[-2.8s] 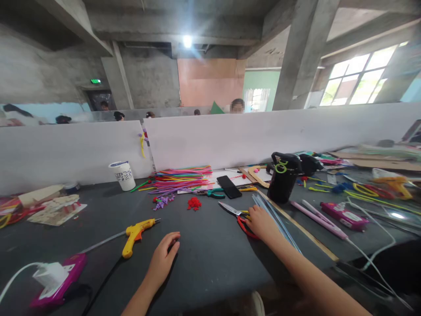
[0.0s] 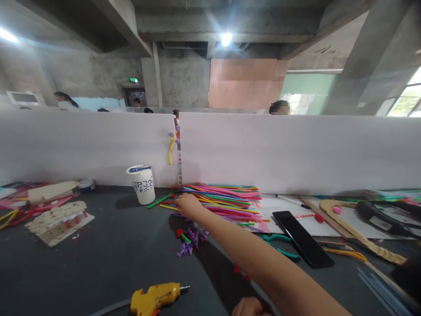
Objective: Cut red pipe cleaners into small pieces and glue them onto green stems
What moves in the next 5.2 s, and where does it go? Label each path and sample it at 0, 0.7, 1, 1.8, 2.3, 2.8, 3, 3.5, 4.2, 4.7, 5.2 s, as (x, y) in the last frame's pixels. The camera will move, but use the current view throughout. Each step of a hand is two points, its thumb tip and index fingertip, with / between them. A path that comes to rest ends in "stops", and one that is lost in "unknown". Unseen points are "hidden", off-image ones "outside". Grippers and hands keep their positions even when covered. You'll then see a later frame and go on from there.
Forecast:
green pipe cleaner: hidden (219, 187) (233, 186) (257, 216) (277, 241) (277, 293) (285, 294) outside outside outside outside
pinkish-red pipe cleaner: hidden hidden hidden (192, 276) (191, 253) hidden hidden hidden hidden hidden hidden
right hand: (179, 210)/(178, 203) (217, 191)/(217, 186) (224, 187)/(224, 182) (249, 232)/(242, 236) (253, 234)/(247, 231) (273, 294)/(263, 294) (289, 287)/(271, 279) (279, 309)/(263, 298) outside/(266, 306) outside/(272, 300) outside

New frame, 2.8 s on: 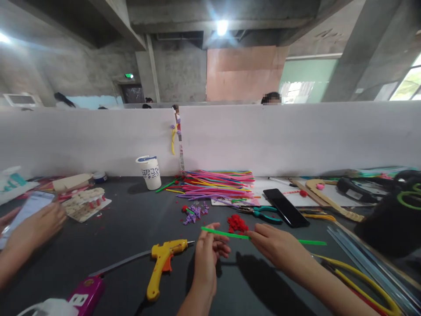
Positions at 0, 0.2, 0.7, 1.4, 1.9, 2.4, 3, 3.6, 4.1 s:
green pipe cleaner: (259, 238) (263, 236) (306, 252) (306, 257) (289, 255) (283, 268) (282, 276) (282, 274) (297, 273)
left hand: (211, 227)/(219, 226) (213, 227)/(225, 231) (240, 244)/(240, 243) (243, 253)/(248, 257) (224, 234)/(230, 239) (245, 245)/(252, 266) (251, 258)/(260, 263) (240, 252)/(238, 236) (250, 254)/(253, 258)
right hand: (256, 238)/(250, 240) (269, 235)/(256, 232) (257, 242)/(247, 239) (256, 248)/(250, 246) (262, 246)/(254, 241) (257, 259)/(247, 253) (257, 267)/(249, 263) (255, 261)/(246, 254) (268, 257)/(256, 249)

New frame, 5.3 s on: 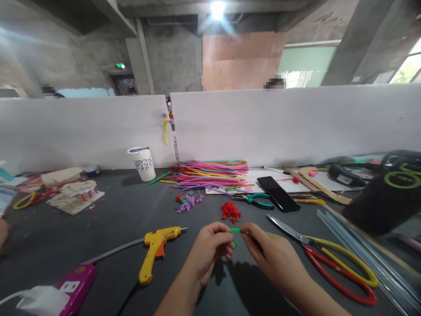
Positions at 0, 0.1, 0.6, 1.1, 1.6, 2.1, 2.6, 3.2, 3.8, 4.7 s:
green pipe cleaner: (263, 250) (265, 252) (261, 251) (246, 237) (244, 237) (272, 268) (272, 268) (246, 246) (245, 243) (246, 238)
left hand: (234, 236)/(231, 236) (233, 233)/(230, 234) (236, 236)/(233, 235) (240, 239)/(238, 237) (238, 238)/(234, 236) (239, 236)/(238, 233) (244, 242)/(243, 243) (243, 245)/(243, 254) (244, 241)/(239, 249) (236, 235)/(236, 237)
right hand: (247, 235)/(242, 237) (246, 237)/(240, 239) (245, 236)/(240, 241) (244, 236)/(244, 247) (243, 238)/(246, 251) (248, 243)/(250, 251) (248, 243)/(250, 250) (244, 246)/(246, 252) (244, 240)/(245, 251) (241, 234)/(243, 244)

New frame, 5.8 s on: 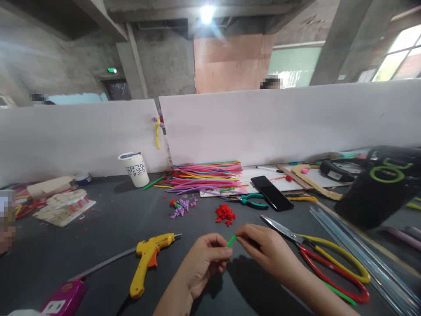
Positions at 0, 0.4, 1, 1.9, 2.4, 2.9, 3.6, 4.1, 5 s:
green pipe cleaner: (280, 257) (276, 254) (274, 255) (274, 259) (275, 261) (276, 261) (274, 263) (275, 266) (277, 268)
left hand: (234, 251)/(227, 249) (235, 252)/(228, 250) (233, 245)/(227, 246) (231, 241)/(226, 241) (231, 242)/(227, 242) (230, 243)/(226, 242) (232, 241)/(227, 241) (230, 239)/(225, 241) (234, 243)/(227, 244)
right hand: (240, 238)/(236, 243) (239, 241)/(236, 247) (238, 240)/(234, 244) (235, 240)/(234, 247) (235, 240)/(235, 249) (234, 242)/(235, 249) (235, 240)/(233, 244) (233, 242)/(233, 249) (233, 243)/(236, 254)

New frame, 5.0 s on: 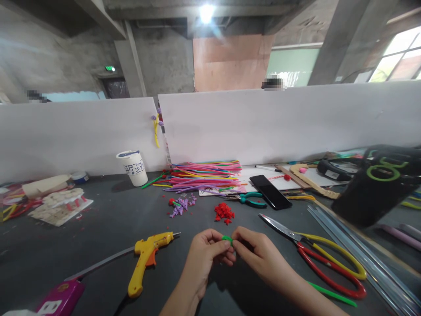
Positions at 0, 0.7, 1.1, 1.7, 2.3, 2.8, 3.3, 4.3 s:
green pipe cleaner: (276, 266) (277, 270) (281, 262) (280, 265) (285, 266) (285, 263) (283, 264) (284, 273)
left hand: (233, 241)/(226, 243) (228, 238)/(227, 242) (227, 240)/(224, 244) (227, 244)/(225, 248) (234, 244)/(229, 241) (231, 247)/(226, 246) (230, 253)/(226, 252) (227, 259)/(227, 256)
right hand: (232, 242)/(235, 253) (233, 244)/(237, 254) (237, 245)/(232, 248) (234, 247)/(236, 254) (234, 247)/(237, 255) (234, 252)/(234, 257) (236, 254)/(237, 258) (239, 260)/(238, 266)

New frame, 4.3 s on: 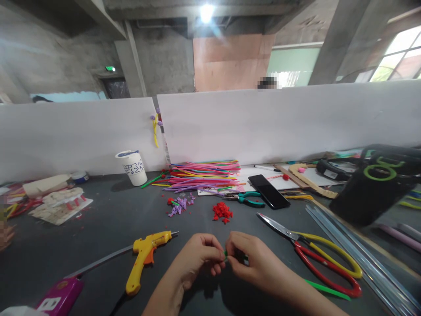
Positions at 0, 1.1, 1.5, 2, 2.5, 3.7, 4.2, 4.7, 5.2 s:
green pipe cleaner: (280, 271) (279, 267) (280, 266) (277, 256) (280, 255) (280, 266) (279, 266) (280, 266) (228, 244)
left hand: (224, 257)/(224, 255) (226, 253)/(225, 255) (230, 243)/(229, 248) (226, 241)/(221, 248) (229, 241)/(224, 247) (226, 248)/(219, 255) (224, 254)/(221, 258) (230, 241)/(224, 248) (229, 241)/(223, 249)
right hand: (236, 259)/(234, 264) (230, 251)/(230, 258) (233, 244)/(235, 251) (235, 245)/(230, 244) (231, 247)/(229, 249) (230, 252)/(231, 256) (232, 258)/(232, 260) (232, 249)/(230, 253) (231, 247)/(227, 247)

